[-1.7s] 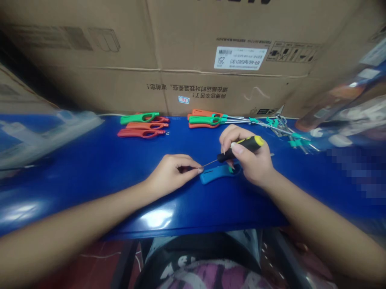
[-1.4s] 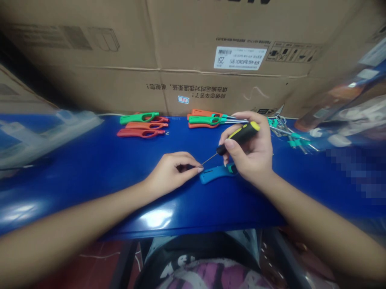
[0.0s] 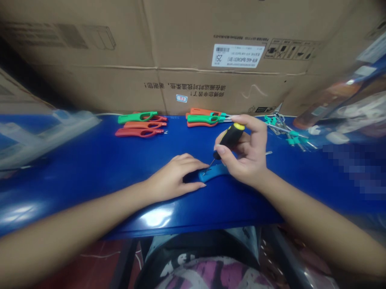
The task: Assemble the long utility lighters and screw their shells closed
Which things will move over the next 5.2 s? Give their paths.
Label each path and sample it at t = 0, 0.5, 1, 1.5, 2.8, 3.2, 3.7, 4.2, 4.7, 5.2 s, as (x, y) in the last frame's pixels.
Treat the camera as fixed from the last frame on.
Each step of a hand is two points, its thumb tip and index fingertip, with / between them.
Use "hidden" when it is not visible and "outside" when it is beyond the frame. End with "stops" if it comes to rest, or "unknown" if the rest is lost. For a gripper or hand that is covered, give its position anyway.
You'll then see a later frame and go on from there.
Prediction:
black and yellow screwdriver: (228, 141) (226, 143) (224, 145) (225, 145) (225, 143) (227, 148) (222, 143) (220, 144) (226, 147) (225, 151)
right hand: (216, 150)/(229, 123) (213, 154)/(226, 124) (213, 156)/(225, 124) (213, 157)/(224, 126) (213, 151)/(220, 120) (219, 153)/(216, 129) (222, 152)/(214, 121) (221, 148)/(212, 122) (218, 149)/(215, 129) (232, 149)/(213, 131)

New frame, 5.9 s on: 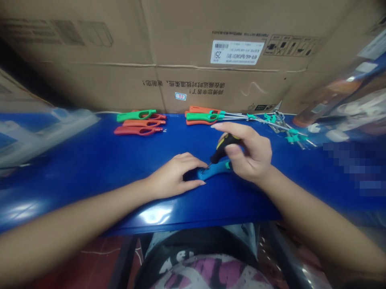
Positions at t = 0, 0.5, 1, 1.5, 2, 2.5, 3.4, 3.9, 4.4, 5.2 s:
black and yellow screwdriver: (222, 148) (219, 144) (218, 145) (218, 146) (216, 143) (224, 147) (219, 145) (214, 144) (216, 145) (218, 149)
right hand: (222, 148)/(212, 128) (228, 144)/(211, 121) (222, 146)/(210, 122) (216, 150)/(207, 128) (221, 145)/(208, 120) (215, 152)/(211, 130) (214, 149)/(207, 123) (221, 146)/(204, 123) (214, 149)/(205, 129) (214, 154)/(207, 137)

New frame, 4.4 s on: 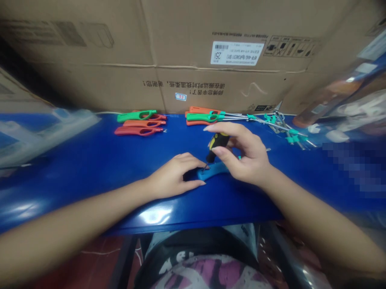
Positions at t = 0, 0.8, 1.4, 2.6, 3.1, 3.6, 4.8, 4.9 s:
black and yellow screwdriver: (217, 145) (218, 149) (215, 149) (213, 151) (214, 144) (211, 151) (220, 153) (220, 151)
right hand: (215, 150)/(205, 130) (214, 154)/(208, 138) (219, 152)/(204, 134) (216, 156)/(201, 134) (215, 151)/(201, 125) (215, 157)/(197, 136) (208, 159)/(205, 146) (208, 158)/(205, 143)

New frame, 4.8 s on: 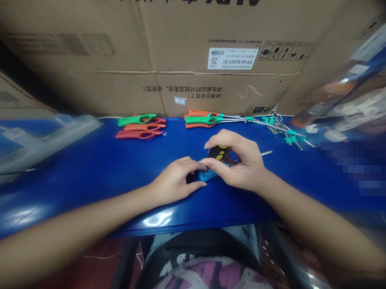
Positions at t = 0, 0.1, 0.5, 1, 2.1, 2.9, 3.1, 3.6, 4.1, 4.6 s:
black and yellow screwdriver: (216, 155) (216, 154) (215, 156) (214, 156) (233, 134) (268, 145) (268, 149) stops
blue utility lighter: (212, 173) (213, 173) (210, 175) (211, 174) (218, 167) (207, 156) (205, 129) (208, 111) (207, 112) (210, 121)
left hand: (206, 184)/(208, 171) (206, 184)/(208, 171) (206, 184)/(208, 172) (206, 184)/(208, 171) (199, 179)/(206, 165) (191, 157)/(193, 155) (191, 135)/(192, 133) (194, 114)/(197, 111) (192, 115)/(198, 111) (200, 125)/(201, 120)
right hand: (205, 161)/(203, 149) (206, 160)/(202, 146) (203, 165)/(201, 152) (204, 164)/(199, 147) (224, 132)/(236, 125) (265, 148)/(268, 149) (266, 149)/(268, 147) (227, 139)/(227, 132) (224, 140)/(223, 134) (222, 139)/(220, 130)

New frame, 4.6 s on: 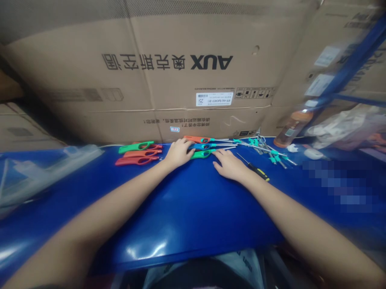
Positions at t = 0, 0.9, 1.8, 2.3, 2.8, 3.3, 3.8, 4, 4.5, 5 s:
red lighter shell half: (136, 161) (136, 161) (135, 167) (173, 181) (183, 182) (191, 196) (192, 198) (194, 199) (196, 194) (196, 193)
red lighter shell half: hidden hidden hidden hidden hidden (186, 179) (189, 180) (190, 179) (193, 177) (194, 175)
left hand: (194, 149)/(194, 145) (178, 143)/(176, 143) (143, 171)/(139, 167) (180, 189)/(178, 177) (180, 190)/(184, 176) (180, 186)/(183, 173) (185, 192)/(188, 185) (185, 189)/(188, 186) (185, 189)/(190, 184) (195, 204)/(202, 185)
right hand: (214, 162)/(212, 153) (213, 165)/(208, 154) (209, 172)/(205, 168) (198, 187)/(187, 178) (199, 184)/(201, 182) (206, 183)/(211, 185) (205, 187)/(203, 184) (208, 186)/(207, 184) (214, 175)/(209, 171) (254, 149)/(255, 147)

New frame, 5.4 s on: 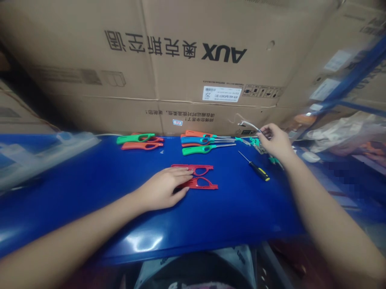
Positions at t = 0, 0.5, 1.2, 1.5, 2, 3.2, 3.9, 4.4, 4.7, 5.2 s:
metal lighter nozzle with wires: (263, 134) (213, 167) (213, 169) (212, 177) (214, 182) (215, 182) (214, 182) (215, 182) (216, 183) (217, 185)
left hand: (188, 188)/(196, 180) (188, 189)/(191, 179) (186, 175)/(190, 170) (185, 174)/(187, 174) (188, 179)/(191, 178) (190, 181)/(193, 180) (191, 181)/(195, 181) (192, 188)/(196, 182) stops
right hand: (257, 135)/(258, 134) (213, 169)/(211, 171) (214, 171)/(204, 167) (214, 180)/(205, 177) (216, 185)/(214, 184) (215, 185)/(212, 185) (214, 184)/(213, 186) (215, 185)/(216, 187) (217, 185)/(217, 186) (217, 184)/(219, 188)

